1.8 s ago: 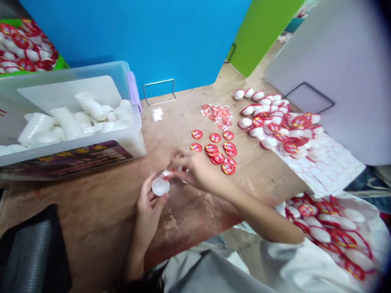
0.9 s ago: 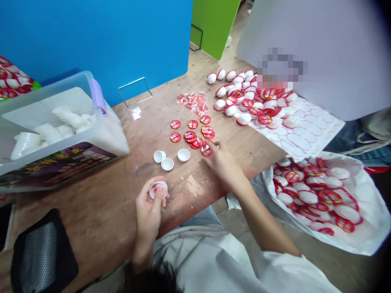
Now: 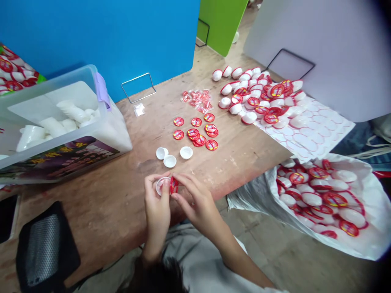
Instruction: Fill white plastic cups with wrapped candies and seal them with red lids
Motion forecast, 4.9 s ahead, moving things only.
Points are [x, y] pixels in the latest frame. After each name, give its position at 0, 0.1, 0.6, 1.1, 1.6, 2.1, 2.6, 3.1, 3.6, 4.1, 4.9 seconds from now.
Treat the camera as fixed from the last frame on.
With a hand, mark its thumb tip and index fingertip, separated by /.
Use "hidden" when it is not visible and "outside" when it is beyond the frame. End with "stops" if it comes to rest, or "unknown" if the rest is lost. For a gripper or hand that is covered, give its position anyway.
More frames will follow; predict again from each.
white plastic cup: [162, 186] [164, 186] [176, 183] [178, 190] [200, 185] [196, 184] [249, 125] [208, 168] [197, 184] [186, 180] [186, 181]
red printed lid: [173, 186] [174, 186] [181, 180] [182, 183] [199, 173] [195, 174] [257, 116] [215, 156] [199, 176] [188, 172] [188, 175]
left hand: [167, 180]/[162, 177] [167, 181]/[165, 171] [178, 191]/[174, 173] [171, 194]/[149, 178] [178, 192]/[162, 170] [194, 184]/[172, 163] [160, 175]/[154, 167] [194, 169]/[191, 156] [198, 191]/[187, 177] [188, 190]/[174, 176] [176, 176]/[181, 169]
right hand: [175, 196]/[170, 177] [177, 196]/[171, 177] [181, 195]/[177, 171] [168, 196]/[175, 174] [206, 175]/[194, 174] [204, 173]/[195, 172] [250, 125]/[256, 117] [215, 172]/[219, 155] [198, 192]/[202, 173] [191, 195]/[189, 169] [186, 192]/[183, 172]

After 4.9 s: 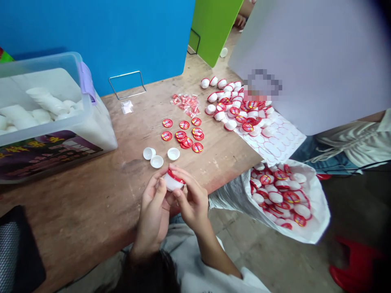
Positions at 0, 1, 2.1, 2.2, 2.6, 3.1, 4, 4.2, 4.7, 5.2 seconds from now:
white plastic cup: [173, 181] hidden [224, 131] stops
white plastic cup: [157, 162] [157, 162] [157, 162] [157, 162] [146, 169] [149, 182] [137, 186] [139, 189] [150, 182] [152, 186]
red printed lid: [176, 176] [220, 128] [225, 127] stops
small clear white packet: [127, 107] [127, 107] [124, 106] [127, 109] [136, 124] [146, 177] [137, 184] [140, 187] [150, 180] [152, 183]
red wrapped candy: hidden hidden hidden hidden hidden hidden hidden [195, 113] [157, 173] [154, 185]
left hand: [164, 176]/[169, 169] [150, 165]/[149, 160] [141, 165]/[139, 156] [140, 166]/[136, 157] [147, 174]/[134, 165] [151, 184]/[145, 176] [136, 181]/[136, 186] [141, 180]/[134, 177] [151, 175]/[150, 172] [159, 183]/[155, 176]
right hand: [173, 192]/[172, 172] [221, 134]/[219, 123] [129, 110]/[127, 109] unknown

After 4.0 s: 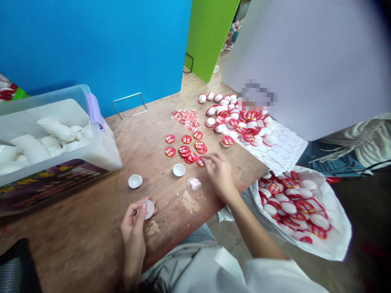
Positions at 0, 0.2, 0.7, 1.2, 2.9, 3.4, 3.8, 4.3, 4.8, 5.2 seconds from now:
white plastic cup: [146, 209] [150, 212] [160, 202] [166, 207] [202, 221] [214, 223] [215, 215] [231, 143] [233, 130] hidden
red printed lid: [197, 135] [197, 135] [197, 135] [197, 135] [188, 205] [194, 207] [196, 205] [227, 137] [231, 125] hidden
small clear white packet: [147, 208] [150, 211] [160, 201] [165, 206] hidden hidden hidden hidden hidden hidden
red wrapped candy: hidden [197, 129] [167, 195] [164, 208] hidden hidden hidden hidden hidden hidden
left hand: [145, 205]/[145, 209] [150, 203]/[142, 199] [160, 196]/[157, 192] [169, 205]/[164, 196] unknown
right hand: [202, 159]/[200, 158] [194, 130]/[194, 130] [172, 186]/[168, 190] [170, 209]/[164, 212] [185, 228]/[192, 203] [192, 221]/[200, 209] [195, 215]/[199, 205] [228, 144]/[232, 139] [230, 126]/[227, 126] [193, 129]/[191, 127]

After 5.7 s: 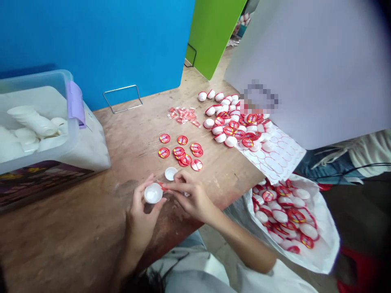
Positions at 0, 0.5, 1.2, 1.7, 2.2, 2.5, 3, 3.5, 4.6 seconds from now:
white plastic cup: [153, 193] [173, 212] [167, 212] [147, 213] [150, 206] [165, 207] [173, 221] [176, 226] [188, 233]
red printed lid: [182, 140] [182, 140] [182, 140] [182, 140] [168, 183] [168, 206] [175, 211] [176, 213] [180, 219]
small clear white packet: [186, 188] [186, 188] [167, 207] [146, 209] [150, 204] hidden hidden hidden hidden
red wrapped candy: [162, 186] [173, 208] hidden hidden hidden hidden hidden hidden hidden
left hand: [164, 197]/[154, 180] [173, 210]/[176, 195] [166, 208]/[167, 199] [151, 207]/[151, 201] [152, 201]/[152, 194] [165, 213]/[163, 195] [173, 217]/[168, 202] [172, 217]/[176, 207] [197, 239]/[184, 226]
right hand: [169, 193]/[159, 190] [175, 205]/[184, 207] [173, 216]/[169, 214] [193, 146]/[188, 142] [170, 189]/[162, 171] [171, 221]/[164, 196] [171, 229]/[173, 202] [172, 234]/[173, 211] [201, 238]/[185, 218]

